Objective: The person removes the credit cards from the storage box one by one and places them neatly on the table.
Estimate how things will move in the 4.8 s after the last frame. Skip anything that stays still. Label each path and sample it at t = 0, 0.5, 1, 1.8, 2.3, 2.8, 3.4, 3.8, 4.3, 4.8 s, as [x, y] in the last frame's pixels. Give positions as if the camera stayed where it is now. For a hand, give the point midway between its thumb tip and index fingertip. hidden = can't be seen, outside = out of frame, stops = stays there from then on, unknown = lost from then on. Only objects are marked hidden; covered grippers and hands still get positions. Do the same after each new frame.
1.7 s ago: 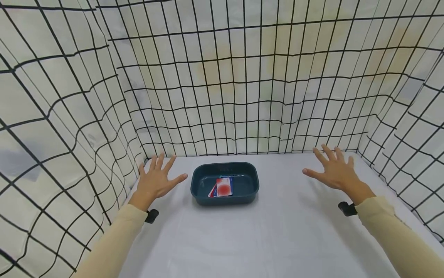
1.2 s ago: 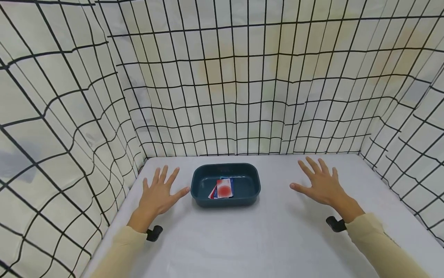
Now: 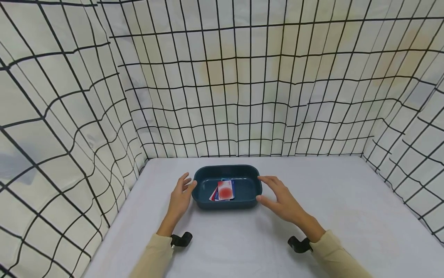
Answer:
right hand: [248, 187] [239, 187] [233, 184] [221, 179] [218, 180] [216, 184] [217, 188] [218, 189] [218, 189] [218, 182]

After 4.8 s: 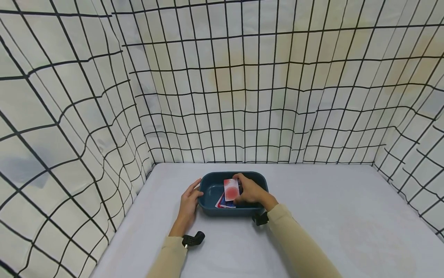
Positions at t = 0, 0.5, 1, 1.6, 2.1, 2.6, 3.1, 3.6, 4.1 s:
red and white credit card: [232, 189] [231, 183] [233, 179] [248, 174] [262, 172] [269, 170] [278, 172] [285, 176] [286, 179]
right hand: [224, 188] [225, 182] [227, 176] [241, 172] [255, 171] [262, 170] [271, 170] [278, 175] [279, 178]

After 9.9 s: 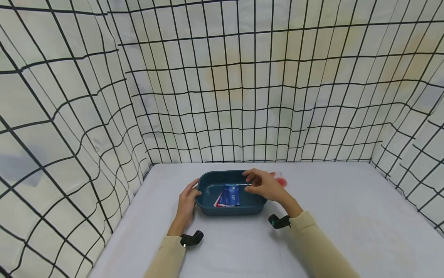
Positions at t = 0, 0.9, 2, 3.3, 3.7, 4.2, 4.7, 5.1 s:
blue credit card: [232, 195] [233, 195] [232, 195] [230, 188] [229, 183] [234, 175] [249, 170] [260, 167]
right hand: [236, 181] [225, 193] [226, 194] [225, 187] [224, 181] [229, 174] [243, 169] [254, 166]

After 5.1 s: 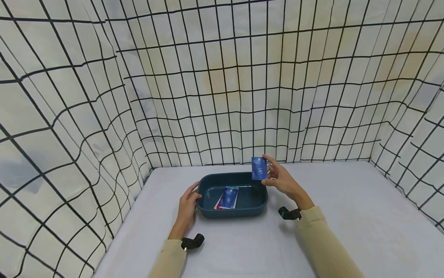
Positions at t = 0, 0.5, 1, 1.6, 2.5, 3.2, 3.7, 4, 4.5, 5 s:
blue credit card: [259, 168] [270, 168] [284, 169] [293, 174] [296, 178] [294, 178] stops
right hand: [254, 167] [264, 167] [278, 168] [286, 173] [290, 177] [289, 178] [289, 180] [291, 182] stops

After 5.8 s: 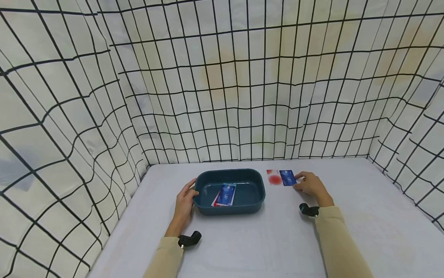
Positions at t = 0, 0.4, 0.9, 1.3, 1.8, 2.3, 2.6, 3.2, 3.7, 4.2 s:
right hand: [286, 183] [286, 182] [283, 167] [271, 158] [240, 169] [222, 182] [219, 184] [218, 190] [219, 193] [220, 194]

